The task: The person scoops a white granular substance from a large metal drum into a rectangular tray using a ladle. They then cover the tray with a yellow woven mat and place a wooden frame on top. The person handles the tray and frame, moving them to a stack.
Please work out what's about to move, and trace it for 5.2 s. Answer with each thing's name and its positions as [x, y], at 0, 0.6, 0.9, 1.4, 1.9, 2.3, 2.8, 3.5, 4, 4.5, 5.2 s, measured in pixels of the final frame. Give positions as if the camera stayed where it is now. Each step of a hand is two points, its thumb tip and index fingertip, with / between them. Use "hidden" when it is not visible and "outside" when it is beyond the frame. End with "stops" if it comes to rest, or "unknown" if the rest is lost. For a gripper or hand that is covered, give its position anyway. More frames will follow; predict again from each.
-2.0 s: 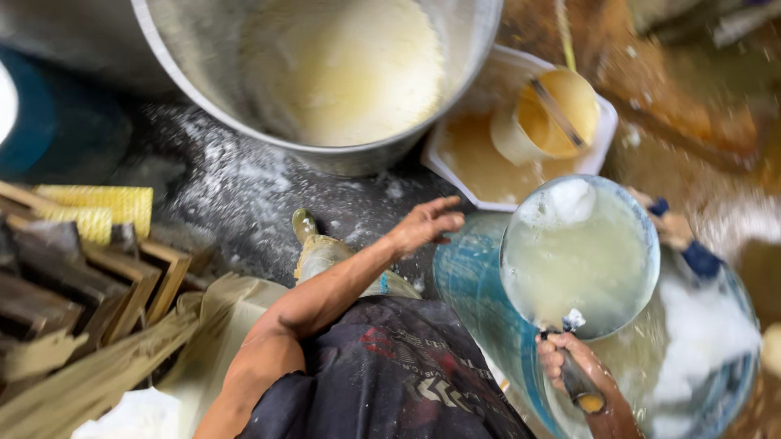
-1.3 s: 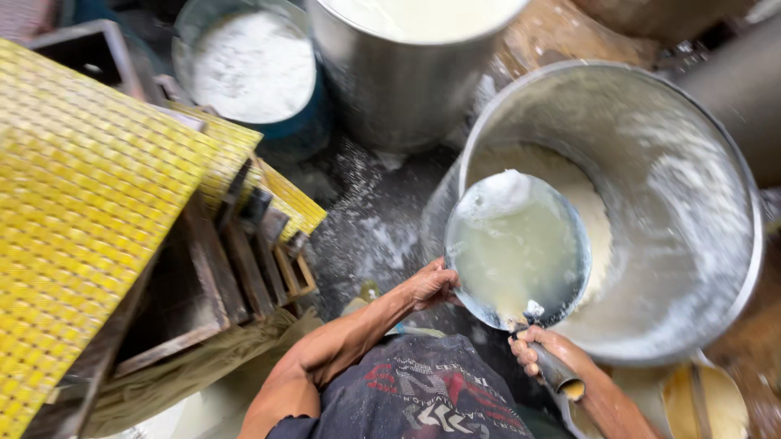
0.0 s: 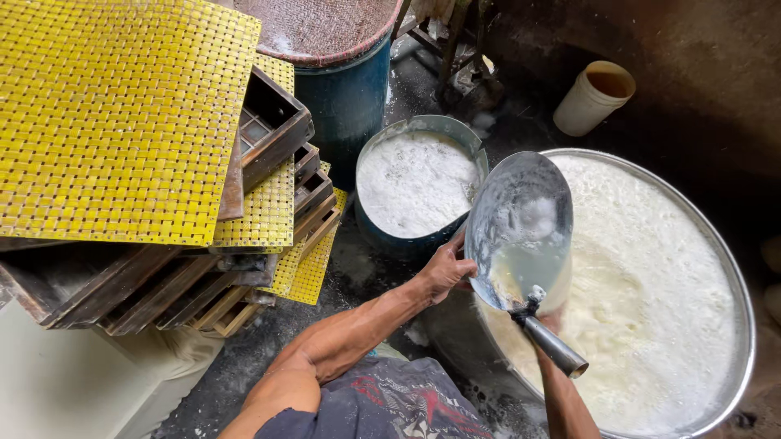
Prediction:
large metal ladle with tube handle: [521, 241] [507, 246] [494, 272] [457, 350] outside outside outside stops
left hand: [477, 271]/[482, 224] [461, 280]/[476, 244] [437, 299]/[458, 270] [354, 322]/[368, 296] [286, 355]/[307, 331] [300, 432]/[334, 406] outside outside outside outside outside
right hand: [532, 296]/[533, 289] [514, 320]/[510, 318] [498, 363]/[467, 353] [447, 434]/[459, 422] outside outside outside outside outside outside outside

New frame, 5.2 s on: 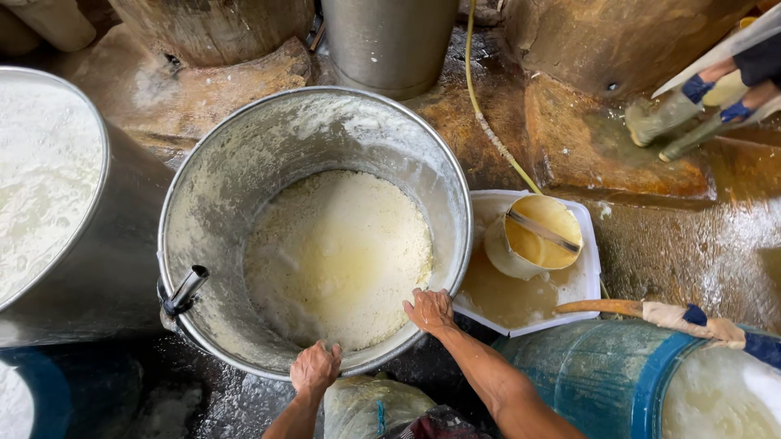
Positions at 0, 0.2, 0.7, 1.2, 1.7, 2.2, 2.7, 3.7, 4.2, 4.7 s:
large metal ladle with tube handle: [172, 306] [172, 306] [172, 306] [172, 306] [172, 306] [172, 306] [172, 306] [172, 306] [171, 302] [104, 320]
left hand: [336, 345]/[325, 351] [337, 345]/[325, 350] [337, 344]/[325, 346] [335, 344]/[324, 350] [334, 347]/[324, 353] [335, 345]/[324, 346] [334, 342]/[323, 346] [263, 290]/[282, 291] [162, 256]/[188, 253] [131, 297]/[139, 294]
right hand: [406, 305]/[419, 302] [406, 304]/[418, 302] [407, 303]/[418, 299] [404, 303]/[415, 296] [405, 304]/[416, 296] [405, 301]/[415, 296] [405, 298]/[415, 291] [369, 332]/[378, 320] [367, 339]/[382, 323] [369, 339]/[386, 326]

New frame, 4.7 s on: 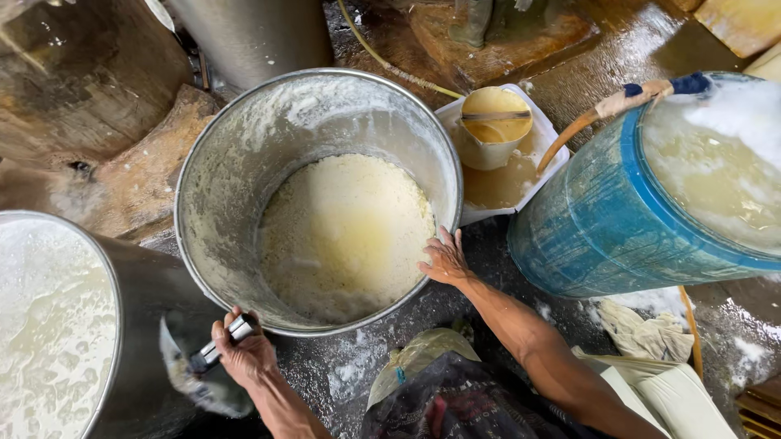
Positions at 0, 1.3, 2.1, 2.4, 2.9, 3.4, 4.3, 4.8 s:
large metal ladle with tube handle: [199, 368] [706, 139] [727, 183] [703, 170] [589, 168] [383, 274] outside outside
left hand: [216, 328]/[219, 323] [598, 242]/[584, 222] [527, 262]/[507, 251] [528, 264]/[508, 255] [518, 241]/[497, 241] [398, 343]/[373, 330] outside outside
right hand: [419, 266]/[425, 251] outside [705, 224]/[708, 228] [717, 224]/[715, 229] [658, 216]/[653, 228] [459, 275]/[467, 286] [159, 398]/[155, 394] [55, 424]/[48, 422]

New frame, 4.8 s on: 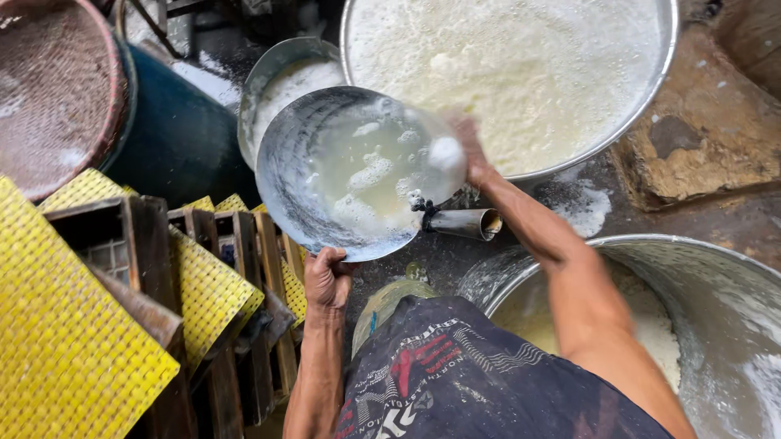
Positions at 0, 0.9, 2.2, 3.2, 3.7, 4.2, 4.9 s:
large metal ladle with tube handle: [362, 177] [408, 76] [340, 253] [446, 375] [444, 375] [443, 390] [442, 416]
left hand: [339, 251]/[334, 228] [399, 152]/[384, 116] [318, 336]/[304, 314] outside outside outside outside
right hand: [438, 139]/[441, 126] [487, 98]/[492, 83] [404, 298]/[401, 291] [479, 360]/[449, 347] [459, 355]/[438, 344] [465, 377]/[439, 352] [463, 408]/[432, 388]

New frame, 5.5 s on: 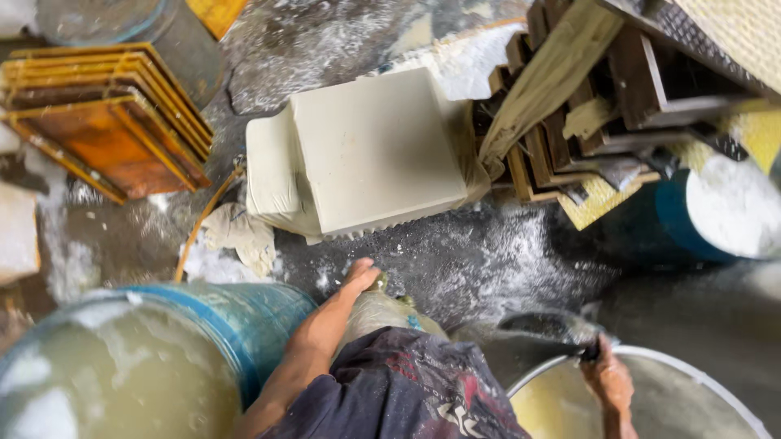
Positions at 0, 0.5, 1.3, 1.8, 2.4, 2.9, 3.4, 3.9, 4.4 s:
large metal ladle with tube handle: [547, 333] [557, 261] [641, 403] outside [561, 398] [506, 379] [514, 422] [599, 416] [479, 247]
left hand: [382, 268]/[374, 258] [471, 267]/[462, 249] [565, 358]/[560, 357] [523, 398]/[537, 395] [509, 387]/[527, 386] [501, 383]/[520, 384] [522, 394]/[537, 389] [568, 423]/[591, 411] [422, 248]/[423, 231]
right hand: [578, 350]/[601, 323] [487, 307]/[488, 309] [538, 396]/[541, 395] outside [537, 427]/[536, 435] [491, 417]/[487, 420] outside outside [463, 310]/[460, 316]

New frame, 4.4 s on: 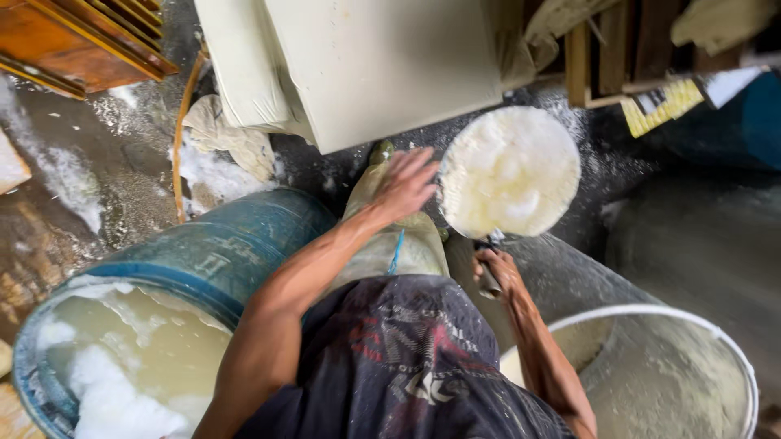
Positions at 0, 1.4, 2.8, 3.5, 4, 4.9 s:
large metal ladle with tube handle: [509, 174] [621, 354] [476, 317] [623, 354] [515, 152] [610, 60]
left hand: [437, 187]/[438, 163] [564, 308]/[575, 280] [545, 286]/[561, 269] [426, 211]/[414, 202] [325, 148]/[312, 144] [487, 186]/[489, 165]
right hand: [481, 252]/[477, 258] [578, 377]/[581, 379] [465, 353]/[462, 360] [564, 416]/[554, 421] [476, 225]/[473, 238] [609, 148]/[627, 149]

